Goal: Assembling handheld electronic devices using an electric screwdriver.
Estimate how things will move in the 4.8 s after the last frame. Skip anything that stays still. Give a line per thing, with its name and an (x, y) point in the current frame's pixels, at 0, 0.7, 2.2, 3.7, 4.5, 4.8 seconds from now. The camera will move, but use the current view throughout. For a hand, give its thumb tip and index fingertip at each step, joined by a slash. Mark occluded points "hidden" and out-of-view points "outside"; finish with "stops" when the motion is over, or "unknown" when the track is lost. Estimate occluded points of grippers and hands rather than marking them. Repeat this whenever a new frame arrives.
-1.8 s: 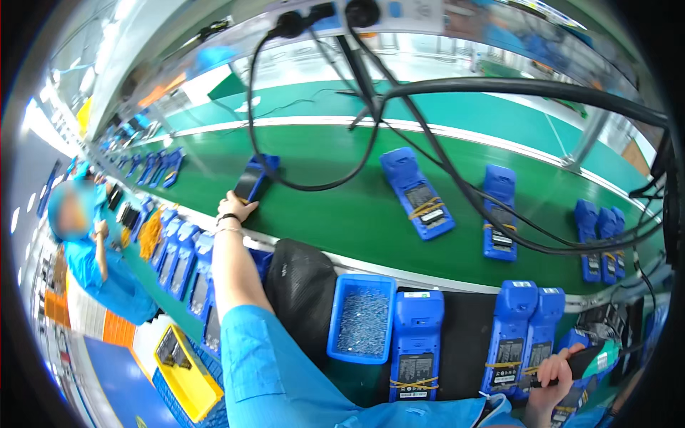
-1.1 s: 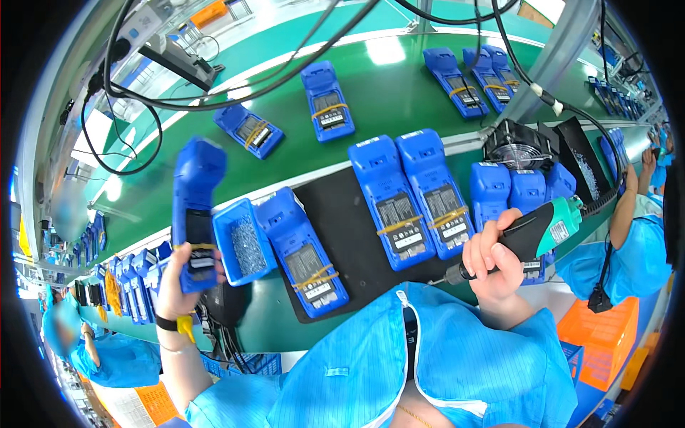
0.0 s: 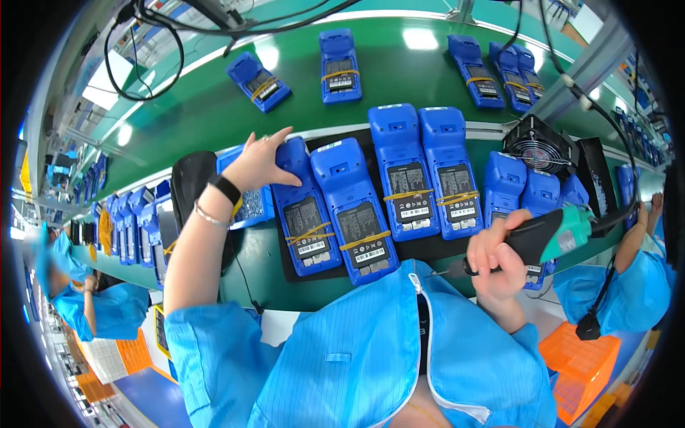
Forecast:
green and black electric screwdriver: (541, 240) (528, 218) (528, 209) (500, 212) (463, 216) (458, 219)
blue handheld terminal with rubber band: (452, 171) (452, 171) (463, 165) (394, 93) stops
left hand: (294, 183)/(286, 128) (297, 166)/(299, 122) (440, 143)/(442, 98) (382, 280)/(394, 258) (383, 278)/(383, 257) (380, 275)/(379, 259)
right hand: (499, 246)/(509, 217) (511, 227)/(514, 196) (497, 216)/(500, 198) (440, 216)/(460, 181) (406, 225)/(419, 195) (404, 236)/(420, 201)

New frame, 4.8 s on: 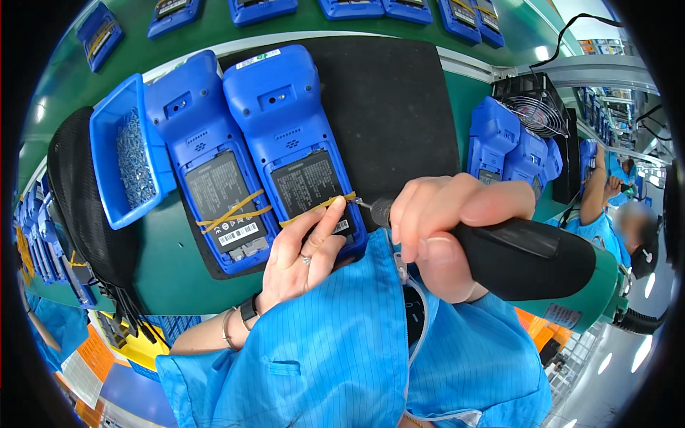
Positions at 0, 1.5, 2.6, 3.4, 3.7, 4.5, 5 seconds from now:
green and black electric screwdriver: (535, 262) (545, 314) (508, 317) (540, 321) (548, 332) (474, 331) (447, 338)
left hand: (337, 256)/(335, 239) (328, 262)/(322, 246) (315, 259)/(322, 234) (320, 250)/(326, 225) (319, 246)/(320, 219) (297, 260)/(295, 233) (296, 259)/(296, 234)
right hand: (414, 254)/(466, 208) (472, 299)/(514, 264) (393, 293)/(418, 292) (472, 313)/(513, 269) (463, 316)/(517, 277) (337, 293)/(355, 278) (312, 300)/(324, 295)

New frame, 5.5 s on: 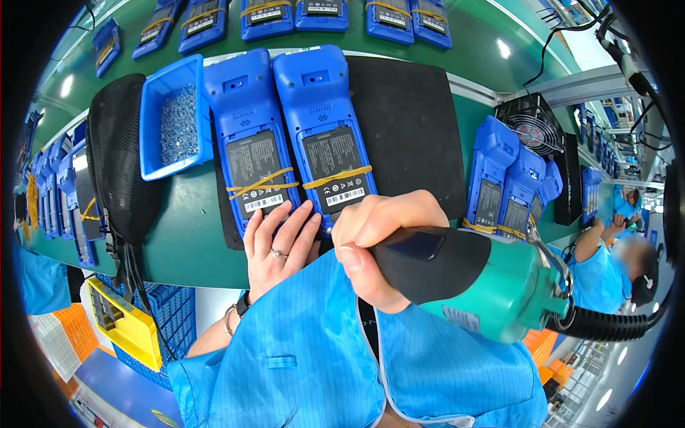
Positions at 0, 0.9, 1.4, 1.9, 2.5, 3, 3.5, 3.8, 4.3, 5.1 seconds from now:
green and black electric screwdriver: (455, 274) (502, 204) (497, 200) (490, 195) (493, 190) (491, 187) (495, 185) (519, 190) (478, 174) (442, 271)
right hand: (344, 248)/(368, 231) (388, 193)/(411, 140) (381, 191)/(405, 138) (379, 191)/(403, 138) (378, 186)/(399, 134) (376, 185)/(397, 134) (382, 186)/(404, 134) (416, 198)/(444, 147) (344, 167)/(367, 106) (333, 238)/(376, 202)

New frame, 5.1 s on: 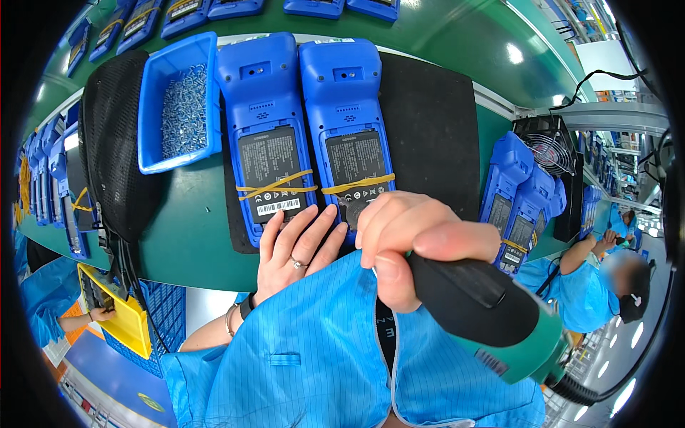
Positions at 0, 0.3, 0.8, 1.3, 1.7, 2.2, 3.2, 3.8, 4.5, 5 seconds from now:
green and black electric screwdriver: (482, 310) (489, 284) (522, 226) (543, 260) (521, 271) (540, 265) (554, 246) (539, 250) (553, 237) (538, 233)
blue handheld terminal with straight rubber band: (349, 139) (349, 139) (349, 139) (349, 139) (350, 145) (418, 128) (426, 128) stops
left hand: (337, 259)/(339, 225) (335, 258)/(337, 225) (334, 256)/(339, 224) (306, 192)/(325, 143) (332, 105)/(333, 23) (389, 91)/(433, 22) (360, 229)/(383, 185) (365, 222)/(388, 181) stops
right hand: (367, 263)/(431, 241) (360, 238)/(403, 216) (401, 187)/(440, 160) (503, 244)/(528, 222) (477, 251)/(499, 235) (498, 252)/(519, 232) (490, 225)/(527, 197) (466, 211)/(496, 198) (498, 208)/(523, 193) (477, 204)/(505, 183)

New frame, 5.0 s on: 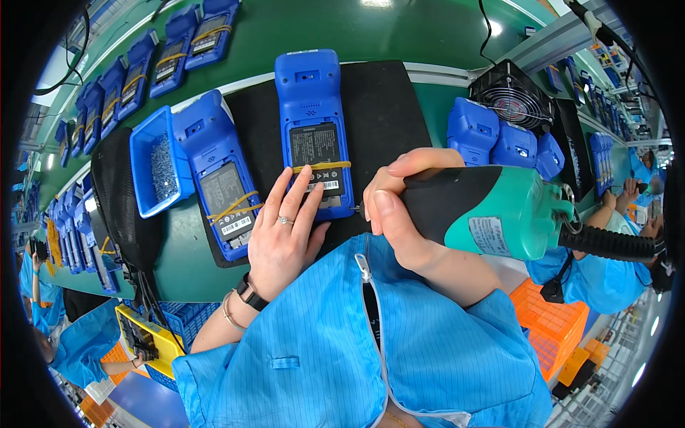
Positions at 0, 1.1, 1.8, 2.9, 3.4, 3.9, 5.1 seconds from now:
green and black electric screwdriver: (471, 208) (487, 180) (468, 180) (478, 162) (459, 155) (457, 152) (398, 87)
blue handheld terminal with straight rubber band: (314, 133) (314, 133) (318, 141) (314, 37) stops
blue handheld terminal with crossed rubber bands: (219, 175) (219, 175) (219, 175) (219, 175) (237, 169) (278, 151) (288, 137)
left hand: (316, 227)/(319, 187) (324, 225)/(326, 185) (324, 123)/(328, 53) (296, 56)/(294, 15) (249, 212)/(226, 179) (301, 206)/(291, 171) (315, 214)/(309, 172)
right hand: (381, 191)/(391, 160) (389, 177)/(408, 151) (423, 181)/(436, 158) (441, 167)/(446, 145) (424, 160)/(430, 139) (424, 155)/(427, 134) (345, 122)/(363, 71)

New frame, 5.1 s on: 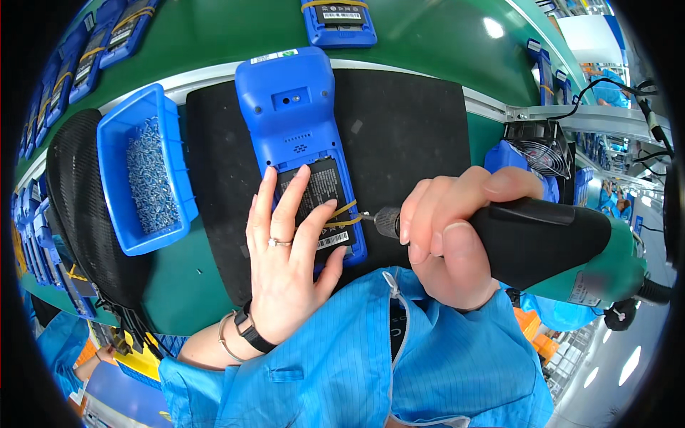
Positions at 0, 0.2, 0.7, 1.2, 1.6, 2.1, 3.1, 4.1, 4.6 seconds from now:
green and black electric screwdriver: (541, 246) (536, 265) (521, 306) (551, 286) (537, 280) (544, 280) (539, 269) stops
right hand: (445, 232)/(492, 168) (430, 250)/(475, 201) (395, 255)/(429, 261) (453, 258)/(515, 215) (447, 254)/(489, 210) (449, 247)/(497, 206) (440, 239)/(480, 193) (436, 238)/(471, 184) (438, 243)/(475, 185)

